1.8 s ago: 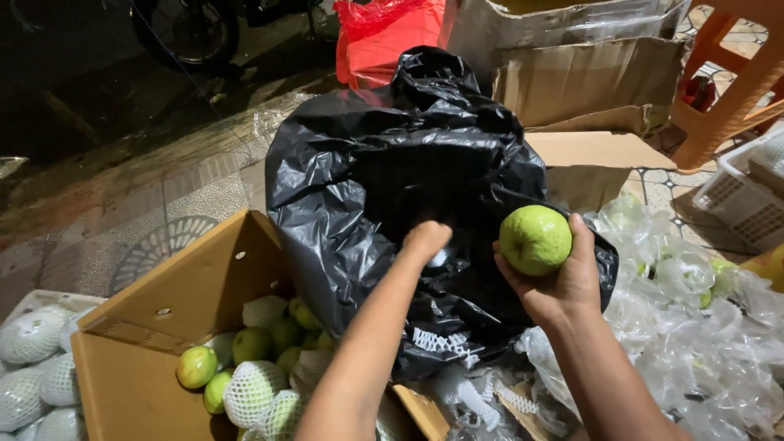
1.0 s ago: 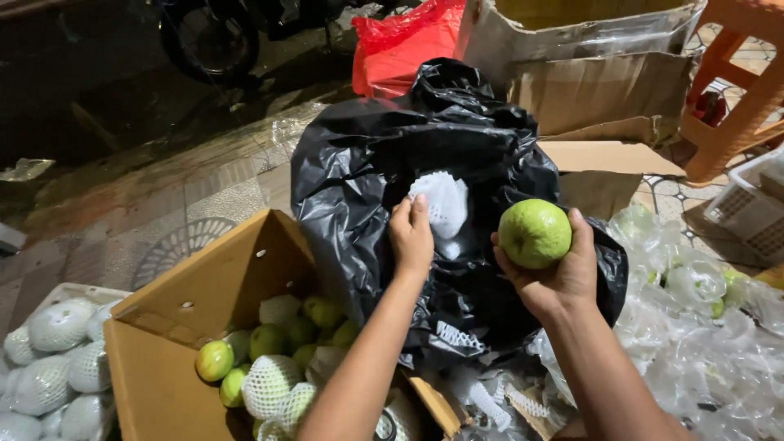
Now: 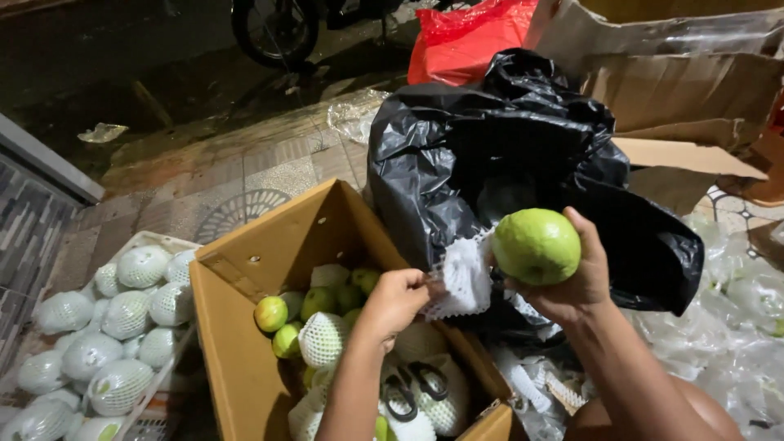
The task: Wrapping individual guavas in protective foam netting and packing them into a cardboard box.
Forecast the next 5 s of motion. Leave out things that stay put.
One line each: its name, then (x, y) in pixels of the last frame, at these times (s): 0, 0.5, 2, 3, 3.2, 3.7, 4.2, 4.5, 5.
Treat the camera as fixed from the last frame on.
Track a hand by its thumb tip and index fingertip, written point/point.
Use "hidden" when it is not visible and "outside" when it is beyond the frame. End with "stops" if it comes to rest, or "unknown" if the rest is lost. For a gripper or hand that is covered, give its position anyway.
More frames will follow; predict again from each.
green guava: (535, 247) (514, 260) (529, 302) (445, 298) (421, 325) (484, 275) (493, 263) (483, 282) (459, 290)
white foam net sleeve: (463, 277) (416, 303) (413, 299) (419, 321) (383, 292) (416, 302) (408, 256) (417, 249) (409, 262)
left hand: (434, 288)/(438, 286) (383, 261)/(400, 257) (385, 295)/(404, 289) (389, 283)/(407, 273) (354, 276)/(373, 252) (380, 266)/(390, 265) (418, 303)/(414, 265) (396, 273)/(404, 258) (396, 274)/(388, 277)
right hand: (566, 209)/(515, 222) (549, 233)/(497, 238) (553, 253)/(458, 273) (471, 290)/(442, 276) (453, 322)/(407, 286) (528, 278)/(482, 248) (537, 262)/(491, 241) (529, 274)/(483, 258) (475, 310)/(462, 263)

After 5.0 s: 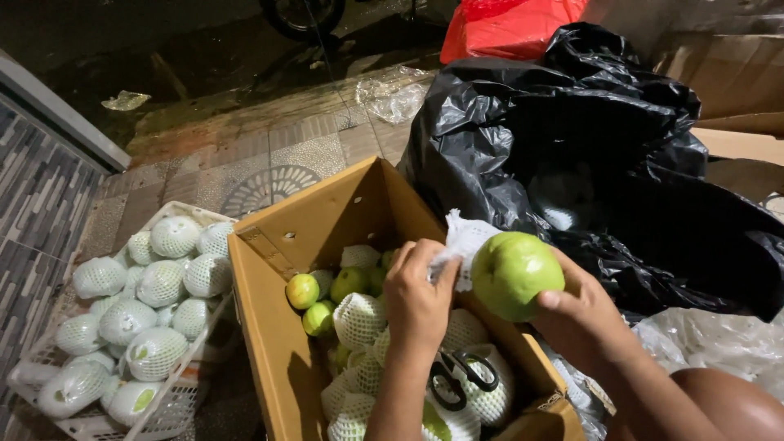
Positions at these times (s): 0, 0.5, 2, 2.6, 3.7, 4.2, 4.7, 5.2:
green guava: (517, 277) (509, 268) (514, 274) (505, 266) (494, 264) (483, 261) (484, 260) (487, 267)
white foam net sleeve: (466, 245) (494, 247) (509, 279) (506, 278) (512, 265) (500, 264) (502, 265) (491, 271)
left hand: (452, 257)/(443, 260) (511, 295)/(504, 271) (455, 255)/(459, 254) (496, 288)/(453, 218) (520, 298)/(459, 220) (509, 293)/(450, 219) (497, 287)/(448, 222) (453, 249)/(470, 245)
right hand: (539, 299)/(518, 249) (511, 296)/(524, 243) (570, 259)/(525, 249) (555, 257)/(515, 243) (573, 245)/(569, 257) (559, 257)/(570, 250) (595, 236)/(604, 237) (524, 273)/(531, 241)

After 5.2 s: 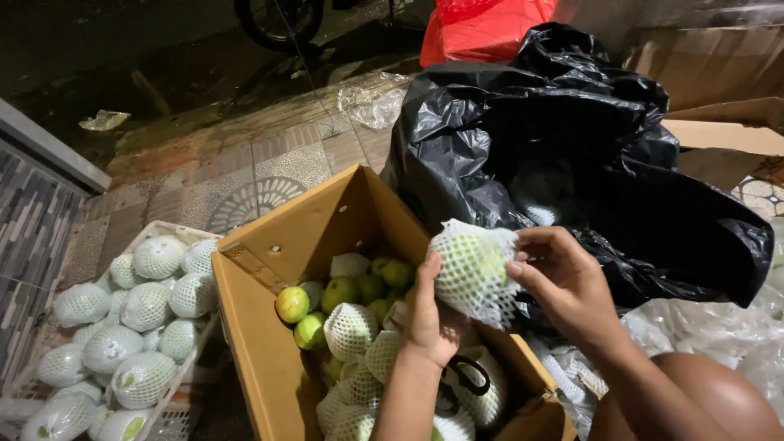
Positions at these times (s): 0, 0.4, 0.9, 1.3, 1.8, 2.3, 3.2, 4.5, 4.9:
green guava: (473, 267) (472, 270) (467, 261) (465, 261) (489, 267) (488, 267) (462, 269) (515, 240) (505, 254)
white foam net sleeve: (478, 271) (482, 275) (481, 267) (476, 264) (491, 272) (484, 272) (480, 268) (523, 249) (508, 260)
left hand: (438, 251)/(456, 246) (431, 247)/(475, 246) (424, 251)/(457, 242) (423, 254)/(444, 239) (454, 258)/(453, 234) (433, 253)/(433, 251) (425, 249)/(442, 241) (482, 284)/(459, 246) (473, 277)/(459, 263)
right hand: (510, 270)/(515, 238) (540, 245)/(537, 234) (516, 292)/(509, 289) (500, 298)/(510, 246) (483, 308)/(503, 236) (491, 308)/(508, 239) (548, 257)/(542, 251) (503, 289)/(508, 234) (509, 275)/(506, 233)

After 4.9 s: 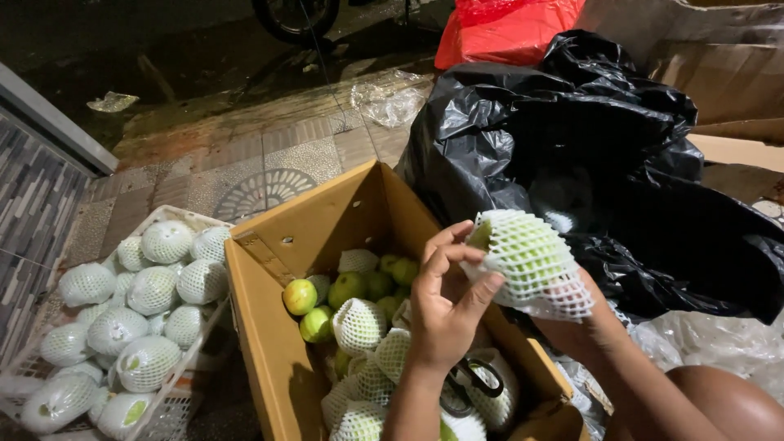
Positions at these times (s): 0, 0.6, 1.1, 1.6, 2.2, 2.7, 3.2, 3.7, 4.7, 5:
green guava: (521, 257) (513, 260) (504, 268) (503, 271) (499, 278) (487, 278) (483, 276) (478, 270) (420, 255) (427, 255)
white foam net sleeve: (528, 263) (516, 268) (510, 274) (509, 277) (511, 280) (500, 279) (497, 277) (493, 271) (432, 249) (438, 249)
black-handled scissors: (469, 380) (469, 380) (469, 380) (469, 380) (469, 380) (469, 380) (469, 380) (469, 380) (469, 380) (448, 386)
left hand: (498, 277)/(482, 263) (493, 278)/(452, 229) (463, 260)/(472, 234) (479, 265)/(478, 231) (506, 280)/(479, 236) (486, 270)/(473, 237) (476, 272)/(469, 241) (481, 273)/(459, 234) (403, 242)/(398, 227) (409, 245)/(407, 229)
right hand: (525, 278)/(522, 237) (518, 304)/(531, 246) (513, 301)/(530, 245) (513, 307)/(528, 242) (563, 249)/(559, 252) (536, 271)/(523, 235) (537, 259)/(524, 248) (557, 262)/(536, 256) (472, 355)/(477, 351) (446, 386)/(455, 356)

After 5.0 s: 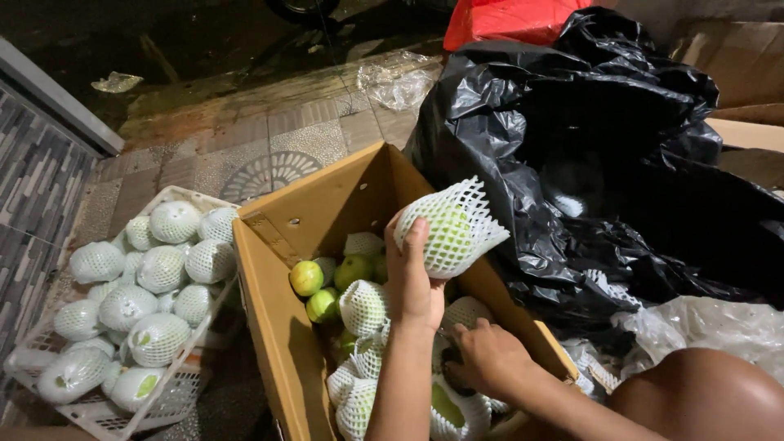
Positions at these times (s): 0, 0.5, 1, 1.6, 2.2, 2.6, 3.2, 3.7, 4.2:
green guava: (436, 236) (419, 232) (404, 231) (448, 243) (485, 249) (486, 249) (496, 254) (500, 258) (522, 271)
white foam net sleeve: (448, 230) (431, 227) (415, 226) (462, 240) (498, 248) (496, 248) (500, 253) (507, 255) (528, 270)
black-handled scissors: (454, 365) (504, 341) (536, 315) (596, 322) (600, 352) (589, 347) (585, 338) (589, 339) (603, 337)
left hand: (419, 225)/(416, 210) (407, 226)/(393, 206) (406, 228)/(374, 205) (444, 235)/(426, 212) (490, 246)/(463, 217) (494, 247)/(464, 219) (503, 251)/(471, 223) (511, 256)/(478, 224) (537, 278)/(509, 233)
right hand: (451, 368)/(460, 338) (490, 338)/(481, 325) (585, 337)/(512, 332) (602, 406)/(568, 299) (592, 402)/(571, 339) (581, 382)/(551, 332) (574, 369)/(542, 331) (571, 367)/(550, 340) (583, 367)/(552, 334)

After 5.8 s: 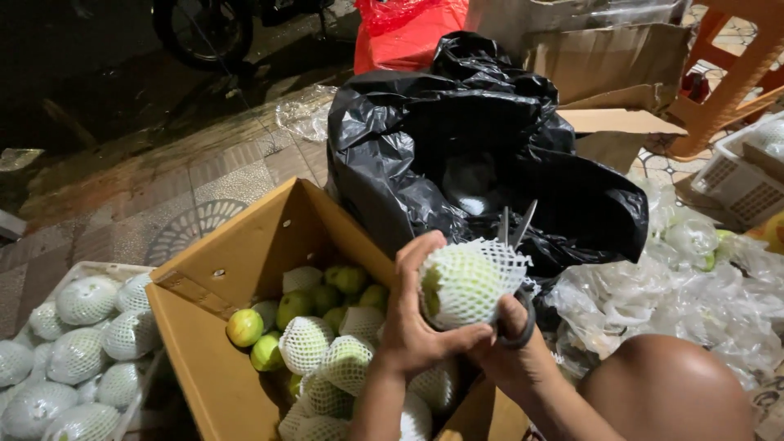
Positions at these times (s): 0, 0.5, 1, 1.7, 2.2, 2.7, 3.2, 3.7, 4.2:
green guava: (463, 287) (456, 262) (431, 298) (422, 288) (398, 285) (369, 282) (376, 282) (377, 279) (387, 282)
white foam net sleeve: (473, 284) (469, 262) (433, 290) (423, 282) (402, 279) (376, 276) (381, 277) (383, 277) (392, 278)
black-handled scissors: (511, 272) (504, 247) (484, 259) (484, 261) (487, 251) (460, 326) (460, 332) stops
right hand: (505, 298)/(461, 271) (487, 287)/(480, 321) (462, 310)/(450, 296) (453, 295)/(443, 260) (454, 298)/(465, 258) (466, 395)/(453, 323) (465, 396)/(451, 331) (463, 379)/(456, 348) (467, 377)/(453, 344)

